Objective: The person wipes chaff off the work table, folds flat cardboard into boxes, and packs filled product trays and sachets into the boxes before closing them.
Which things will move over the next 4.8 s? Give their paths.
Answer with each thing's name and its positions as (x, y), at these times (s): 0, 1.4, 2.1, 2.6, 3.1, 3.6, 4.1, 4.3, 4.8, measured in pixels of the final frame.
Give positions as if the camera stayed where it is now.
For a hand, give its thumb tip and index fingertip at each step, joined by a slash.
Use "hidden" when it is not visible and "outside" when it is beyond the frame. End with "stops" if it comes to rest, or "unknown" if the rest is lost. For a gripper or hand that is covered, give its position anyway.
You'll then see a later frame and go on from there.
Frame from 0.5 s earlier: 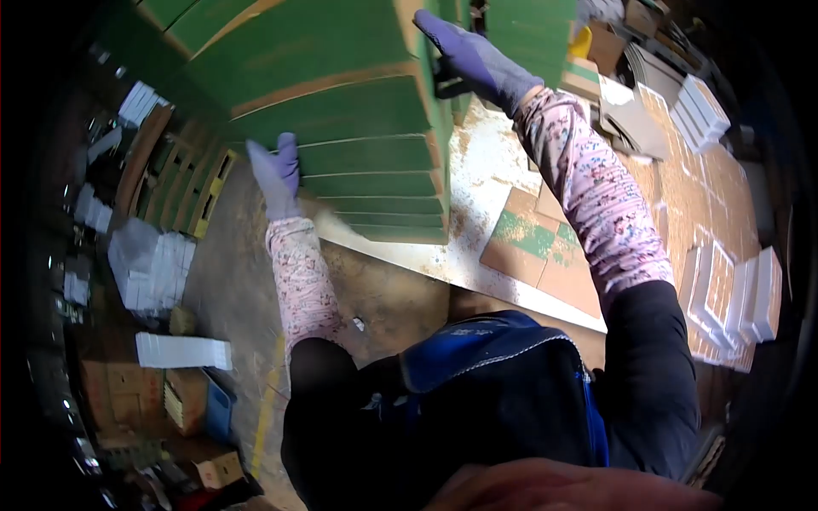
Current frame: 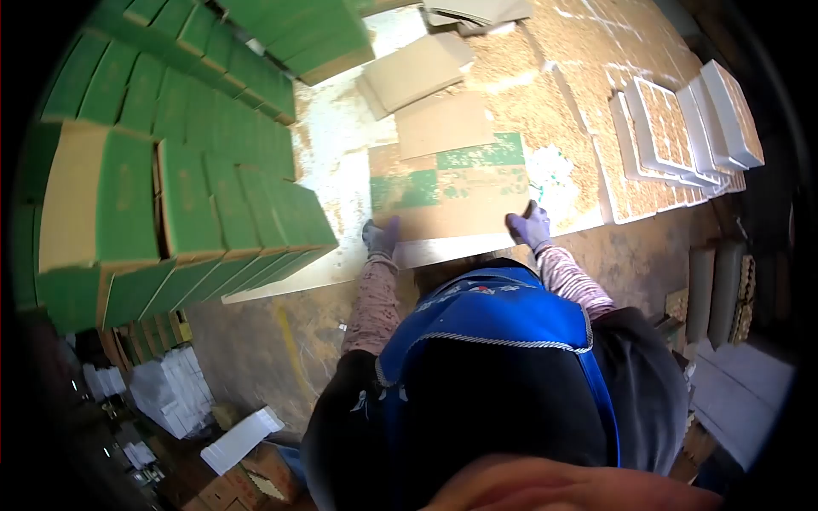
green and brown cardboard box: (450, 189) (471, 187) (486, 178) (487, 175) (470, 180) (470, 180) (474, 185) (480, 194) (481, 183)
white foam tray filled with chaff: (662, 125) (662, 125) (661, 138) (641, 151) (478, 163) (487, 171) stops
brown cardboard liner sheet: (444, 124) (444, 124) (444, 124) (444, 124) (444, 124) (444, 124) (451, 133) (460, 146) (440, 113)
left hand: (394, 218)/(372, 219) (391, 189)/(407, 181) (442, 183)/(423, 161) (452, 172)/(430, 152) (460, 189)/(427, 146) (485, 169)/(485, 142) (448, 152)/(438, 115) (447, 138)/(434, 112) (429, 89)/(424, 86)
right hand: (509, 216)/(529, 203) (524, 185)/(509, 152) (650, 173)/(660, 174) (672, 185)/(670, 172) (514, 176)/(523, 150) (551, 169)/(553, 169) (527, 179)/(526, 154) (535, 194)/(530, 174) (530, 185)/(532, 167)

